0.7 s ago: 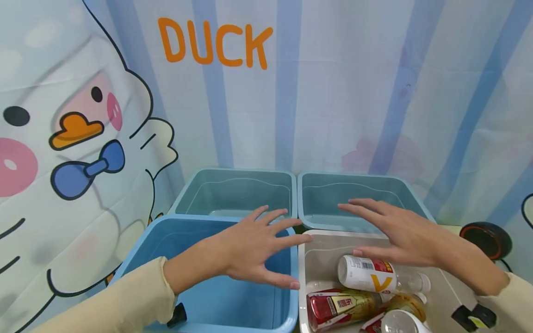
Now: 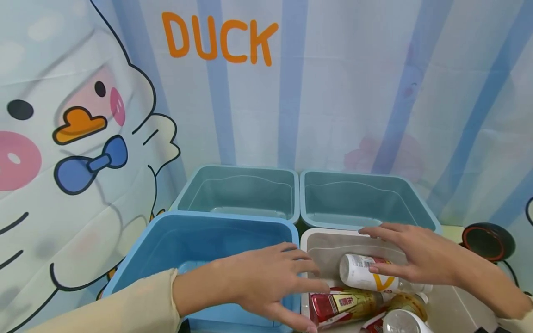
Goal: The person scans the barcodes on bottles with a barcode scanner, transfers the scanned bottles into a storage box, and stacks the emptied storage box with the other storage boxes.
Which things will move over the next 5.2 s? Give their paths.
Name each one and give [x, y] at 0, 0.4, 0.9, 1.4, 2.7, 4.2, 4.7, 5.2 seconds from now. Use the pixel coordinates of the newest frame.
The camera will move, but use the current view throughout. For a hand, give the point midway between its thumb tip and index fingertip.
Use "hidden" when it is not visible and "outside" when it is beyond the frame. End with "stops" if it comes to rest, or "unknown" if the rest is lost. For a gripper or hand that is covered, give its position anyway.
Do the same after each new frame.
left hand: [316, 296] [318, 318] [315, 331] [309, 332] [316, 331] stops
right hand: [356, 243] [362, 250] [365, 258] [367, 265] [366, 266] [364, 252] [366, 255] [366, 262]

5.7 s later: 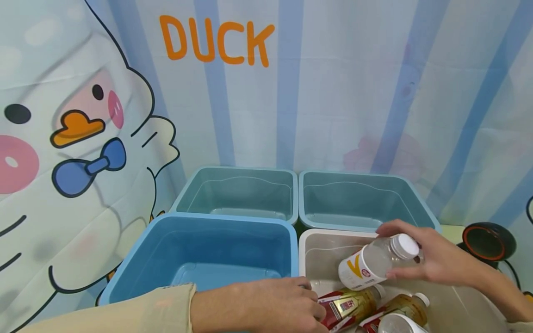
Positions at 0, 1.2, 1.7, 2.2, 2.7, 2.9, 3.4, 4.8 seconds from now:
clear bottle with white label and yellow V: [376, 262] [414, 246] [416, 243] [425, 241] [456, 228] [470, 223] [488, 220] [499, 227]
right hand: [371, 245] [397, 213] [398, 215] [402, 214] [433, 201] [444, 195] [465, 190] [477, 193]

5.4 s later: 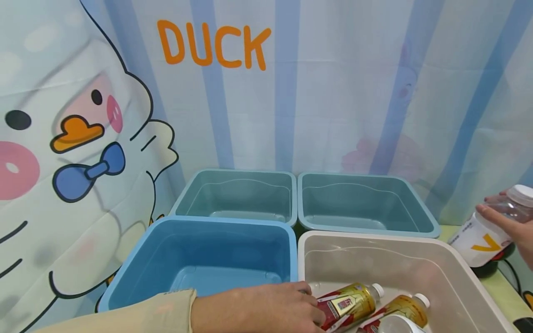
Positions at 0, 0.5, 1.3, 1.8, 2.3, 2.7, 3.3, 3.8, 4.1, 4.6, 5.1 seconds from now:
clear bottle with white label and yellow V: [492, 228] [485, 225] [489, 236] [491, 238] [489, 238] [490, 237] [489, 229] [484, 226] [484, 224] [479, 220] [472, 215]
right hand: [467, 198] [458, 197] [461, 206] [461, 211] [463, 209] [462, 208] [460, 200] [453, 193] [457, 194] [450, 191] [450, 183]

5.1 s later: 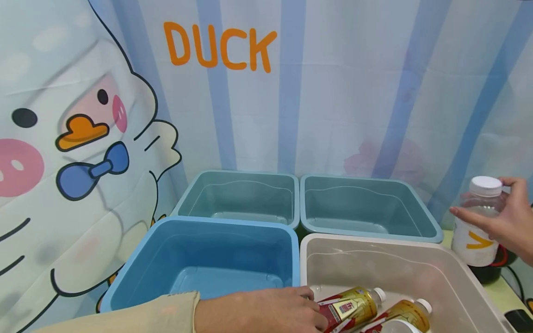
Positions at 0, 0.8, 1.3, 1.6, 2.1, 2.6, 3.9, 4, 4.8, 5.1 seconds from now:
clear bottle with white label and yellow V: [478, 223] [444, 203] [403, 189] [383, 195] [374, 198] [366, 204] [351, 226] stops
right hand: [456, 190] [406, 183] [368, 184] [352, 190] [339, 199] [335, 203] [335, 203] [336, 204] [348, 227] [351, 244]

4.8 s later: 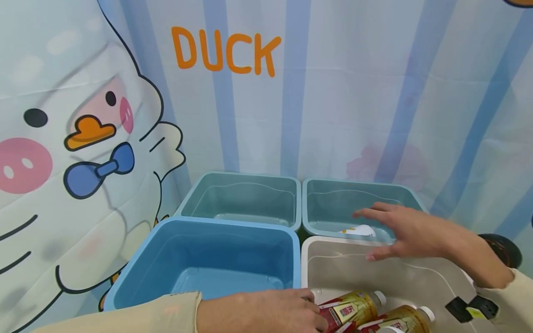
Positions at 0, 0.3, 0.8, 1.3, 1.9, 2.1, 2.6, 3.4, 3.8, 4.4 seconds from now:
clear bottle with white label and yellow V: [391, 330] [391, 330] [391, 330] [391, 330] [391, 330] [391, 330] [392, 326] [395, 319] [391, 315] [386, 306]
right hand: [349, 231] [352, 248] [360, 274] [373, 293] [379, 312] [379, 317] [378, 325] [380, 313] [375, 304] [363, 292]

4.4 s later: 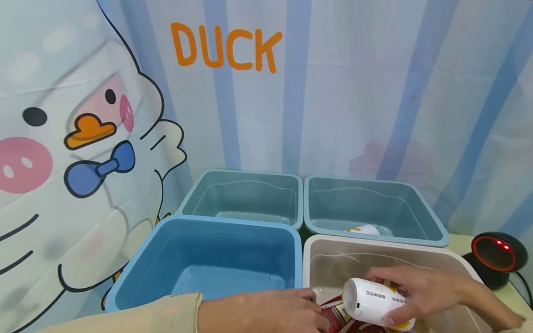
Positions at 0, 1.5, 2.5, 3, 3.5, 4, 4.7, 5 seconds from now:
clear bottle with white label and yellow V: [390, 308] [381, 284] [377, 285] [379, 280] [379, 272] [385, 276] [401, 267] [403, 260]
right hand: [365, 292] [359, 263] [366, 267] [374, 268] [375, 258] [380, 257] [385, 233] [385, 228]

